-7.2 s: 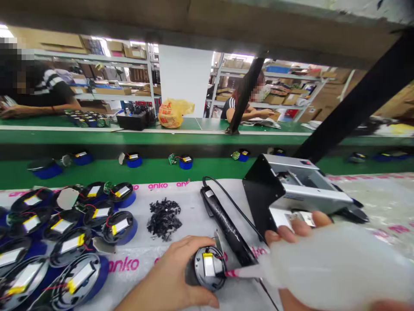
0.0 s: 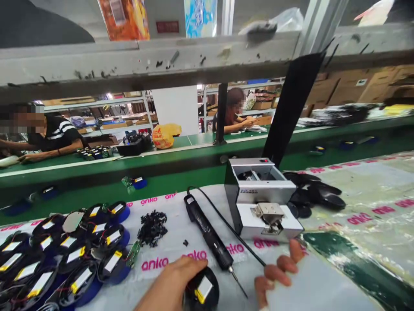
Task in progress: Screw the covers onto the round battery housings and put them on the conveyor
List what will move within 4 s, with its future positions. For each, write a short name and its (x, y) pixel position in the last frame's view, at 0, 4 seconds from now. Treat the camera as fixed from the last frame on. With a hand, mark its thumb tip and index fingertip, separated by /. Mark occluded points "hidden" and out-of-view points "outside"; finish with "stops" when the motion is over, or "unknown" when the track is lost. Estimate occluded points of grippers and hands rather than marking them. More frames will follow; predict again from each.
white plastic glue bottle: (317, 289) (243, 169)
left hand: outside/(208, 255) (172, 234)/(180, 236)
right hand: (329, 262)/(292, 239) (175, 298)/(179, 263)

